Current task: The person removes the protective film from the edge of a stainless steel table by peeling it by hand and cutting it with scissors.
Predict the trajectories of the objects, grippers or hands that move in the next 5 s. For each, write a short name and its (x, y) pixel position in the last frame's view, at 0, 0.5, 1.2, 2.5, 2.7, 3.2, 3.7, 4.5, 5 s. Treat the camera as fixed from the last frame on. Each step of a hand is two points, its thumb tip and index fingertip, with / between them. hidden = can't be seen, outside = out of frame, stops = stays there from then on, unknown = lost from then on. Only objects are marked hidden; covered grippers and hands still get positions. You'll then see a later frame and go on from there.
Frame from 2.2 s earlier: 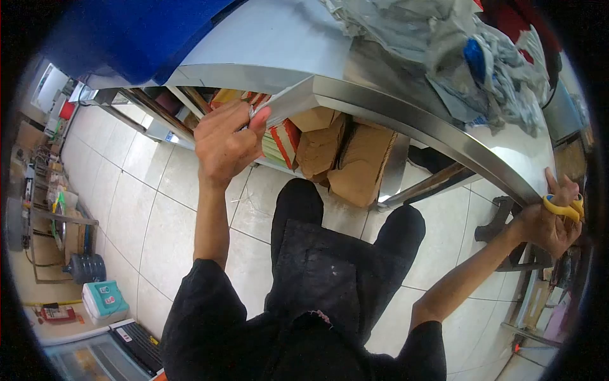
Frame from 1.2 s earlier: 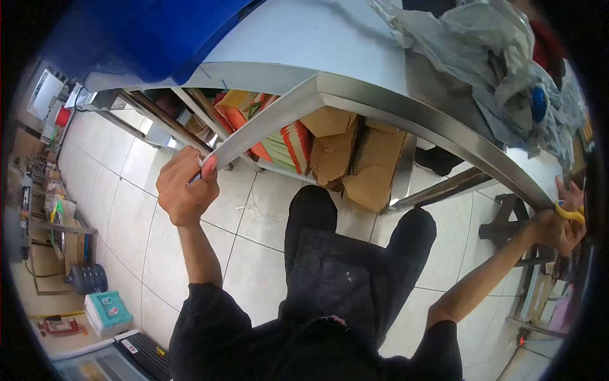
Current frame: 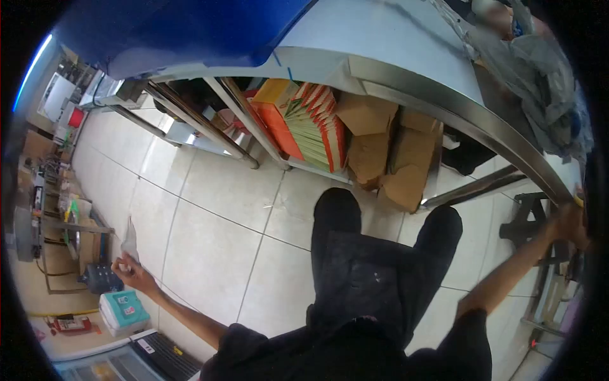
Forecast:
yellow-handled scissors: (579, 203) (579, 211) (579, 223) (581, 196) (582, 196) (587, 195) (587, 193) hidden hidden
strip of whitish protective film: (129, 246) (264, 217) (331, 109) (288, 117) (280, 121) (272, 141) (267, 133) (289, 107) (270, 105)
left hand: (123, 252)/(121, 255) (268, 211)/(272, 202) (368, 88)/(327, 81) (298, 101)/(273, 122) (289, 107)/(267, 127) (281, 130)/(257, 154) (266, 128)/(257, 107) (289, 95)/(294, 112) (277, 75)/(278, 98)
right hand: (583, 186)/(588, 187) (584, 185)/(576, 169) (582, 210)/(579, 193) (581, 169)/(584, 176) (581, 171)/(585, 175) unknown

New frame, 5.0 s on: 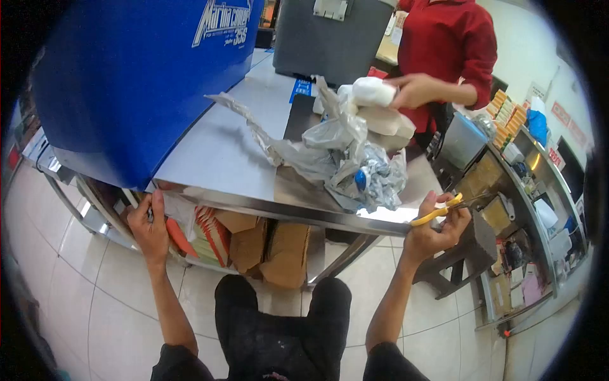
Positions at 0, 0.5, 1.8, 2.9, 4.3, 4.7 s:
yellow-handled scissors: (445, 209) (446, 211) (447, 211) (450, 209) (448, 222) (231, 241)
strip of whitish protective film: (154, 213) (169, 222) (193, 264) (160, 239) (125, 245) (110, 231)
left hand: (157, 193)/(159, 208) (157, 215)/(167, 209) (182, 251)/(189, 258) (154, 223)/(165, 232) (118, 218)/(126, 212) (107, 213)/(111, 206)
right hand: (429, 194)/(449, 198) (429, 195)/(450, 198) (429, 194)/(449, 197) (436, 194)/(451, 199) (427, 205)/(451, 208) (256, 261)/(255, 235)

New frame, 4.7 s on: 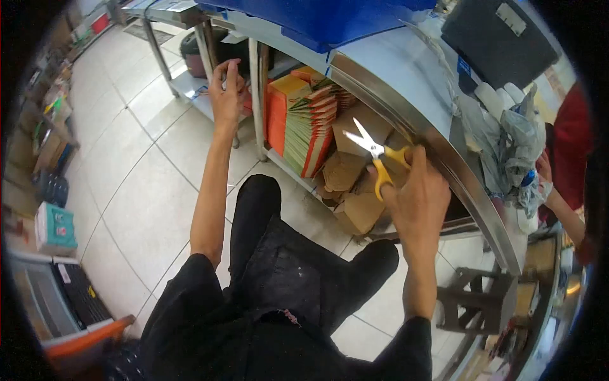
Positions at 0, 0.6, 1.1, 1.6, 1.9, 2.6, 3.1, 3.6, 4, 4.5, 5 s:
yellow-handled scissors: (378, 152) (349, 99) (356, 110) (334, 119) (346, 131) (315, 165) (283, 174) (300, 165) (291, 112) (322, 42) hidden
strip of whitish protective film: (226, 84) (255, 52) (257, 51) (258, 54) (225, 80) hidden hidden (243, 64) hidden hidden hidden
large blue cooler box: (328, 14) (328, 14) (328, 14) (328, 14) (328, 14) (328, 14) (328, 14) (328, 14) outside outside outside
left hand: (234, 64)/(239, 62) (242, 28)/(265, 47) (243, 29)/(270, 45) (242, 33)/(265, 44) (240, 59)/(242, 54) (241, 45)/(238, 30) (240, 49)/(234, 41) (249, 52)/(249, 52) outside outside outside
right hand: (389, 185)/(407, 161) (358, 126)/(372, 109) (356, 134)/(372, 125) (332, 133)/(353, 113) (340, 112)/(366, 106) (318, 156)/(336, 146) (290, 179)/(304, 169) (301, 163)/(317, 152) (287, 93)/(326, 77) (322, 43)/(370, 21) (387, 103)/(447, 56)

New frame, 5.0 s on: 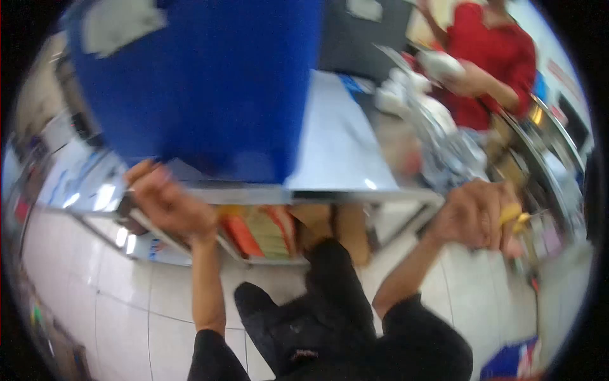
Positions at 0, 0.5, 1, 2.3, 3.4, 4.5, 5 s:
yellow-handled scissors: (514, 221) (378, 216) (381, 208) (439, 223) (371, 205) (319, 224) (319, 225)
strip of whitish protective film: hidden (286, 291) hidden (249, 269) (254, 204) (245, 218) (236, 222)
left hand: (157, 178)/(165, 175) (306, 286)/(297, 269) (147, 352)/(130, 320) (279, 244)/(263, 238) (292, 196)/(286, 193) (263, 204)/(261, 188) (248, 207)/(252, 191)
right hand: (382, 249)/(393, 183) (397, 271)/(337, 210) (414, 248)/(351, 200) (412, 204)/(428, 206) (356, 193)/(373, 181) (337, 241)/(347, 225) (336, 240)/(344, 231)

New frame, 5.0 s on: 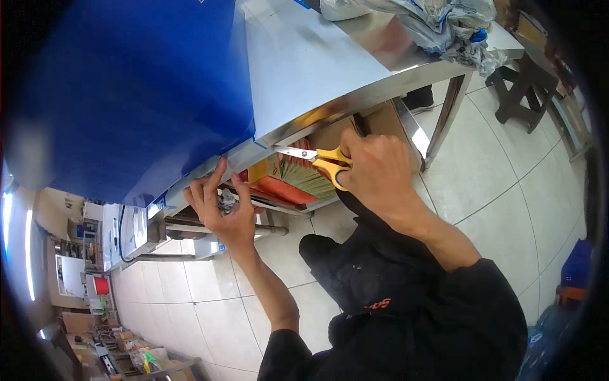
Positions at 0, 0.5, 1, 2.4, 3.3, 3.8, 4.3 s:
yellow-handled scissors: (318, 158) (326, 155) (342, 103) (352, 105) (347, 95) (353, 96) (348, 99)
strip of whitish protective film: (226, 199) (229, 192) (217, 180) (277, 176) (284, 175) stops
left hand: (234, 177)/(224, 162) (250, 170)/(226, 160) (266, 151)/(245, 150) (276, 152)/(269, 156) (282, 148)/(271, 153) (282, 151)/(273, 155) (279, 148)/(270, 151)
right hand: (347, 167)/(351, 152) (354, 162)/(355, 140) (339, 93)/(351, 60) (316, 109)/(336, 76) (309, 89)/(331, 73) (315, 88)/(337, 77) (312, 93)/(333, 73)

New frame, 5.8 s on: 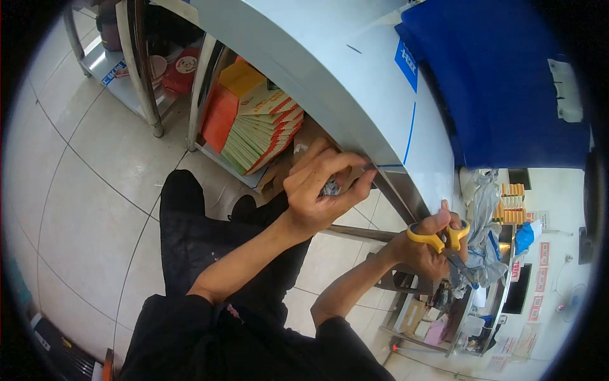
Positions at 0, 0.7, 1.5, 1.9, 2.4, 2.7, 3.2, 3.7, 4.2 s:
strip of whitish protective film: (331, 187) (339, 189) (332, 189) (335, 188) (334, 188) (323, 177) (329, 179) (335, 181) (341, 182)
left hand: (367, 172)/(361, 159) (369, 168)/(369, 161) (362, 168)/(357, 157) (370, 172)/(368, 161) (365, 167)/(368, 160) (356, 164)/(354, 157) (366, 171)/(373, 158) (363, 164)/(364, 159) (362, 164)/(363, 161)

